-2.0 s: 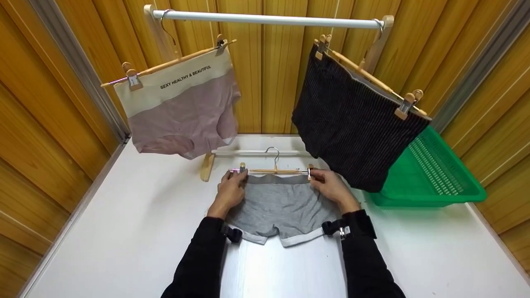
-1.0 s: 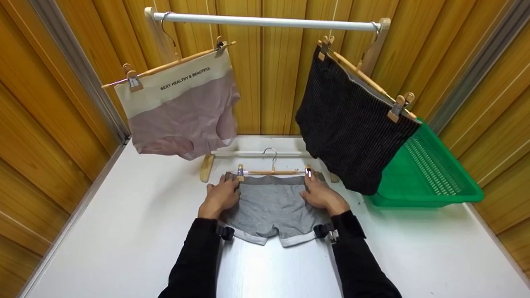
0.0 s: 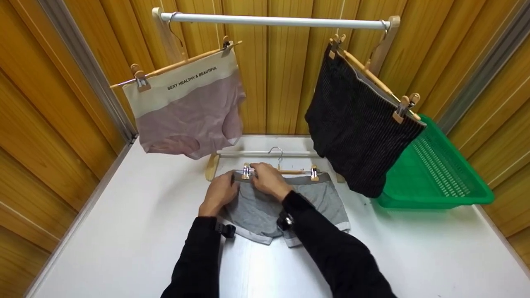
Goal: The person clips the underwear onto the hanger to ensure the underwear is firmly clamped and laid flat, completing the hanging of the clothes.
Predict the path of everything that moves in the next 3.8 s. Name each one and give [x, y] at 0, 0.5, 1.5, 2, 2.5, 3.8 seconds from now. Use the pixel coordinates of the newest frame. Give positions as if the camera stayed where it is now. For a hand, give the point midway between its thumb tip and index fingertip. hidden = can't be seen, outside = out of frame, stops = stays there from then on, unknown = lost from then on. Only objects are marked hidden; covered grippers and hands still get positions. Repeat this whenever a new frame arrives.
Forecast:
left hand: [240, 181] [240, 181] [245, 181] [246, 178] [245, 177] [245, 170]
right hand: [255, 175] [254, 172] [249, 169] [250, 164] [252, 157] [249, 161]

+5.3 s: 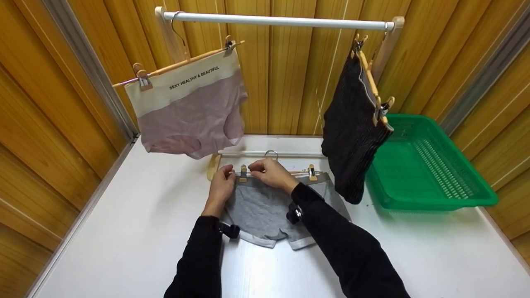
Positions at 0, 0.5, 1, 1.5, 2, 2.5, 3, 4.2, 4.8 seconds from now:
gray boxer briefs: hidden [282, 210] [282, 210] [291, 209] [294, 209] [294, 209] [295, 208] [292, 214] [290, 214]

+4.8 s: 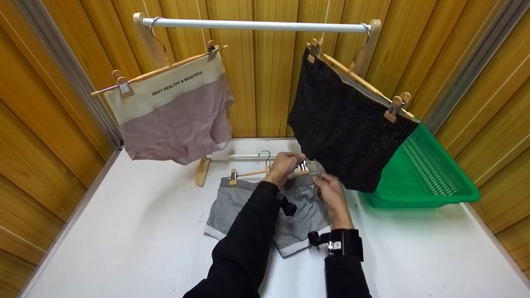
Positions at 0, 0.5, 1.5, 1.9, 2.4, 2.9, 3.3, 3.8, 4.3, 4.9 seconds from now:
left hand: [308, 161] [310, 165] [311, 169] [310, 172] [307, 171] [287, 175] [278, 185] [274, 189] stops
right hand: [320, 179] [324, 176] [321, 177] [322, 178] [318, 178] [311, 175] [307, 175] [305, 181] [305, 184] [308, 185]

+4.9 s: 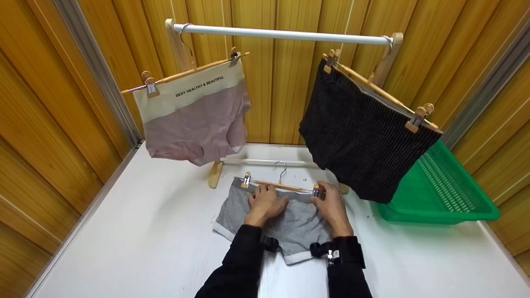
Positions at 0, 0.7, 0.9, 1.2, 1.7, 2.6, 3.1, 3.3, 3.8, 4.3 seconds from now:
gray boxer briefs: [282, 222] [279, 221] [280, 217] [284, 211] [286, 203] [285, 202] [289, 185] [289, 171] [291, 143] [282, 146]
wooden clip hanger: [281, 186] [276, 183] [278, 180] [281, 173] [280, 166] [281, 156] [287, 125] [290, 113] [293, 75] [288, 80]
left hand: [285, 193] [279, 183] [281, 177] [283, 171] [284, 164] [282, 152] [289, 122] [291, 107] [294, 72] [292, 77]
right hand: [320, 193] [311, 190] [309, 190] [307, 190] [307, 190] [296, 177] [304, 155] [308, 138] [307, 99] [299, 101]

